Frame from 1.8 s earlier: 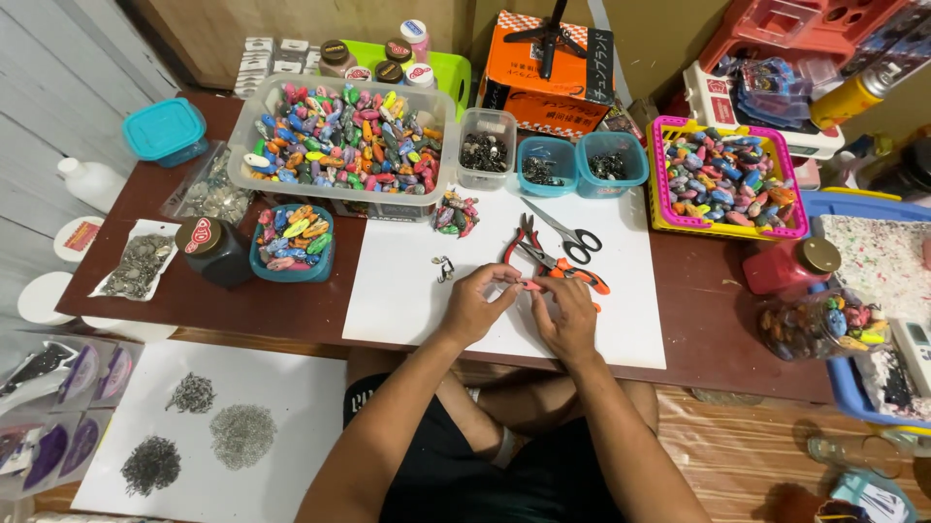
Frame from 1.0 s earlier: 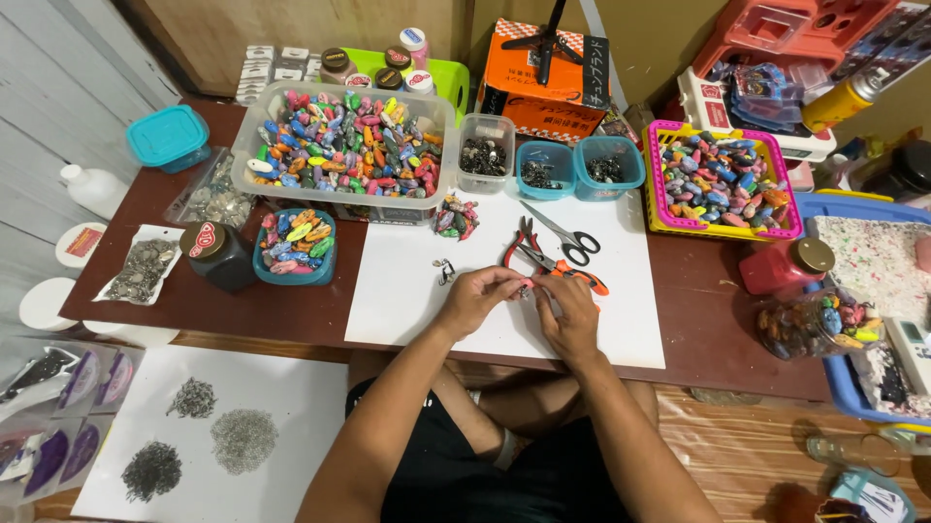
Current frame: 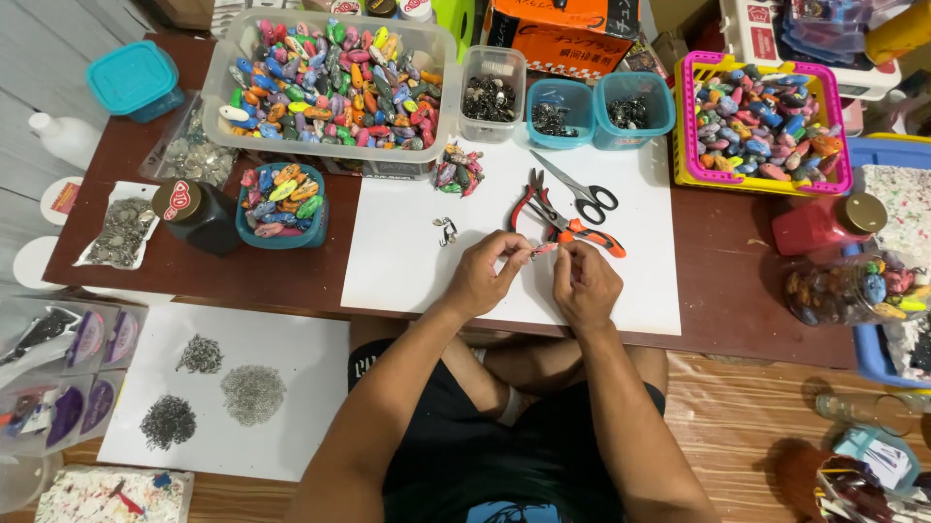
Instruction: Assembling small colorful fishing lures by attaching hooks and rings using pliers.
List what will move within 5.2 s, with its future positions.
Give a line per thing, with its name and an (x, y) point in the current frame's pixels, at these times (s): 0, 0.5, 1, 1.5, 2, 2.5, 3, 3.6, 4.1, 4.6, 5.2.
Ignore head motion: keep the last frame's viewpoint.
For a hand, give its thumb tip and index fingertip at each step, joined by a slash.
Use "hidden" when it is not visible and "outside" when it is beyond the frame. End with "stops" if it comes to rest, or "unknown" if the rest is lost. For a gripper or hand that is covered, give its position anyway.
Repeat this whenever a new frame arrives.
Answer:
small pink fishing lure: (544, 248) (540, 249) (540, 253) (539, 256) (541, 259) (533, 265) (534, 265) (536, 258) (531, 257) (521, 247) (510, 243)
left hand: (526, 254)/(527, 248) (527, 251)/(527, 244) (530, 254)/(538, 241) (533, 257)/(539, 244) (538, 264)/(541, 248) (534, 260)/(531, 254) (532, 257)/(531, 255) (534, 268)/(531, 256) (535, 263)/(509, 253) (526, 251)/(505, 240) (523, 247)/(499, 239)
right hand: (561, 248)/(568, 245) (556, 248)/(558, 242) (548, 255)/(551, 245) (547, 254)/(550, 247) (547, 256)/(550, 248) (543, 257)/(546, 252) (544, 257)/(548, 251) (544, 257)/(548, 250) (551, 259)/(555, 250) (573, 239)/(574, 231) (540, 246)/(540, 235)

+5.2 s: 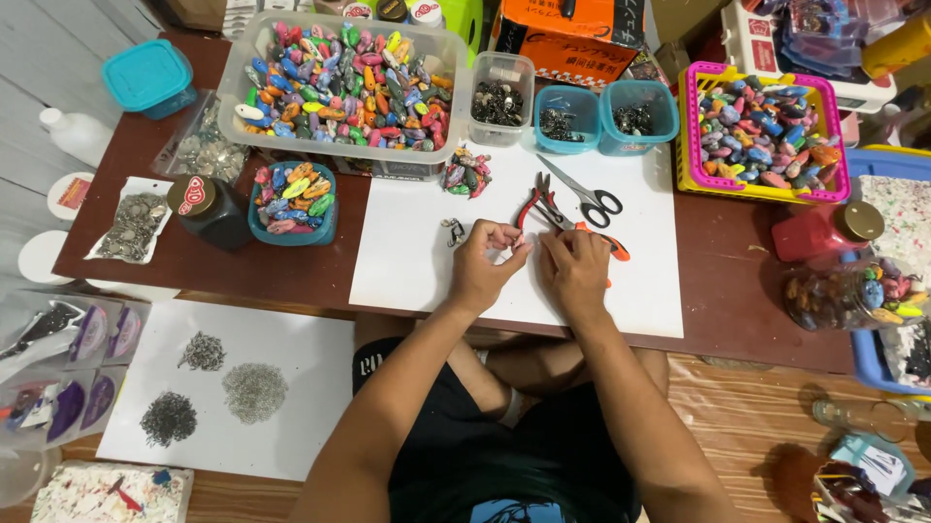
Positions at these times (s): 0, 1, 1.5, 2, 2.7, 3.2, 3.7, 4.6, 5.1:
small pink fishing lure: (515, 243) (532, 247) (532, 250) (530, 253) (533, 248) (530, 247) (530, 260) (533, 261) (541, 256)
left hand: (528, 247)/(504, 239) (533, 252)/(534, 240) (533, 253)/(531, 244) (531, 254)/(526, 245) (530, 253)/(534, 242) (526, 245)/(530, 235) (528, 247)/(528, 236) (533, 250)/(531, 250) (533, 257)/(539, 246)
right hand: (544, 247)/(544, 236) (543, 252)/(548, 245) (539, 254)/(546, 247) (537, 257)/(542, 251) (544, 252)/(547, 241) (535, 257)/(538, 254) (547, 251)/(540, 255) (540, 267)/(540, 258) (548, 262)/(547, 253)

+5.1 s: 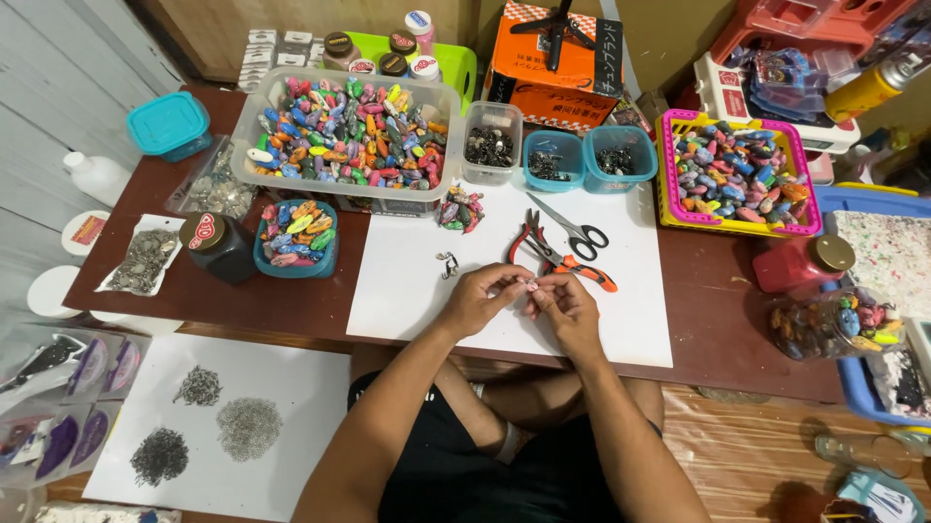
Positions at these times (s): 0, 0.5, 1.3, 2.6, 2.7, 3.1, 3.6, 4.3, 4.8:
small pink fishing lure: (531, 286) (529, 288) (529, 290) (525, 284) (525, 284) (525, 285) (523, 286) (520, 285) (510, 277)
left hand: (523, 288)/(528, 277) (521, 286)/(527, 280) (521, 293)/(527, 281) (514, 285)/(519, 259) (515, 288)/(522, 268) (517, 288)/(523, 272) (514, 285)/(520, 275) (514, 283)/(518, 272) (500, 268)/(511, 264)

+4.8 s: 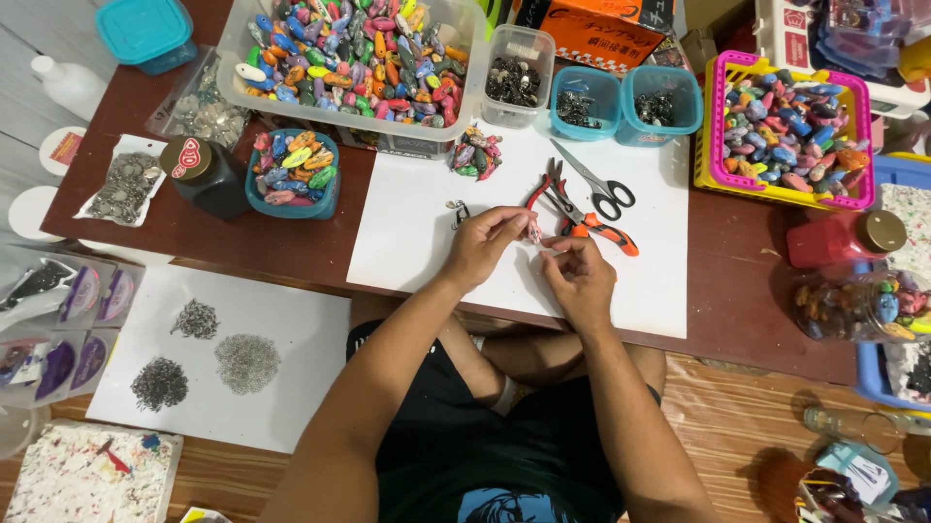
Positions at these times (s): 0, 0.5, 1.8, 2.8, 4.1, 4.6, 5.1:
small pink fishing lure: (532, 230) (533, 230) (533, 234) (538, 254) (550, 266) (550, 276) (549, 277)
orange-handled pliers: (588, 225) (588, 225) (610, 221) (600, 258) (614, 293) (615, 301) (614, 306)
left hand: (522, 219)/(534, 216) (539, 250)/(537, 215) (544, 252)/(543, 216) (539, 265)/(544, 245) (554, 274)/(566, 254) (552, 283)/(566, 266) (549, 288)/(569, 271)
right hand: (544, 254)/(557, 246) (566, 242)/(581, 230) (604, 234)/(600, 231) (582, 267)/(573, 241) (602, 305)/(585, 276) (606, 314)/(589, 283) (599, 319)/(588, 295)

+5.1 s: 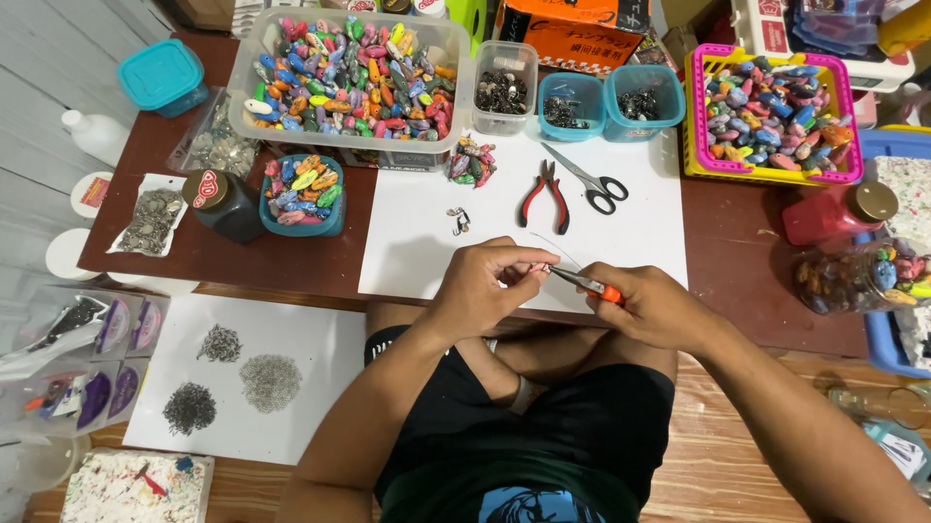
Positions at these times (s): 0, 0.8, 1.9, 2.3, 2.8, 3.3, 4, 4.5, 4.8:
small pink fishing lure: (541, 267) (532, 260) (531, 236) (532, 242) (536, 246) (534, 246) (527, 244) stops
orange-handled pliers: (608, 292) (594, 290) (567, 206) stops
left hand: (542, 277)/(559, 259) (536, 269)/(550, 254) (521, 236)/(529, 228) (524, 242)/(530, 229) (526, 248)/(533, 236) (525, 250)/(530, 234) (516, 242)/(525, 228) stops
right hand: (596, 306)/(583, 284) (579, 302)/(575, 287) (561, 220)/(566, 184) (536, 254)/(536, 238) (545, 252)/(543, 244) (541, 254)/(541, 243) (529, 262)/(537, 251) stops

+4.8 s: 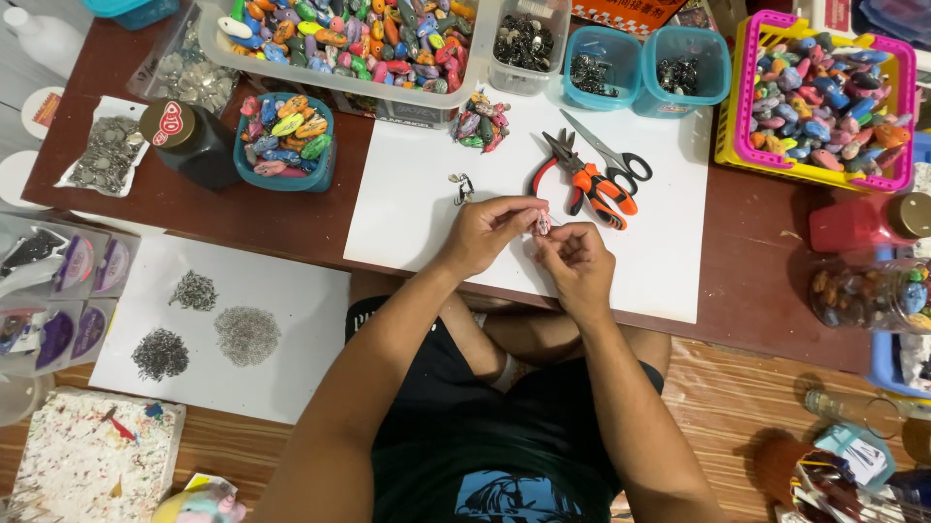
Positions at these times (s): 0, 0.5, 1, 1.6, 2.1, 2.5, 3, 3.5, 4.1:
orange-handled pliers: (588, 177) (588, 177) (589, 178) (591, 177) (609, 183) (624, 238) (618, 245) stops
left hand: (531, 216)/(542, 203) (531, 214)/(544, 205) (547, 241)/(543, 189) (550, 243)/(540, 177) (549, 243)/(540, 174) (552, 242)/(560, 210) (552, 243)/(561, 217) stops
right hand: (540, 242)/(553, 237) (542, 240)/(553, 236) (585, 204)/(604, 186) (573, 222)/(608, 170) (609, 209)/(617, 179) (624, 256)/(631, 238) (626, 264)/(631, 242) (630, 257)/(635, 240) (626, 252)/(636, 238)

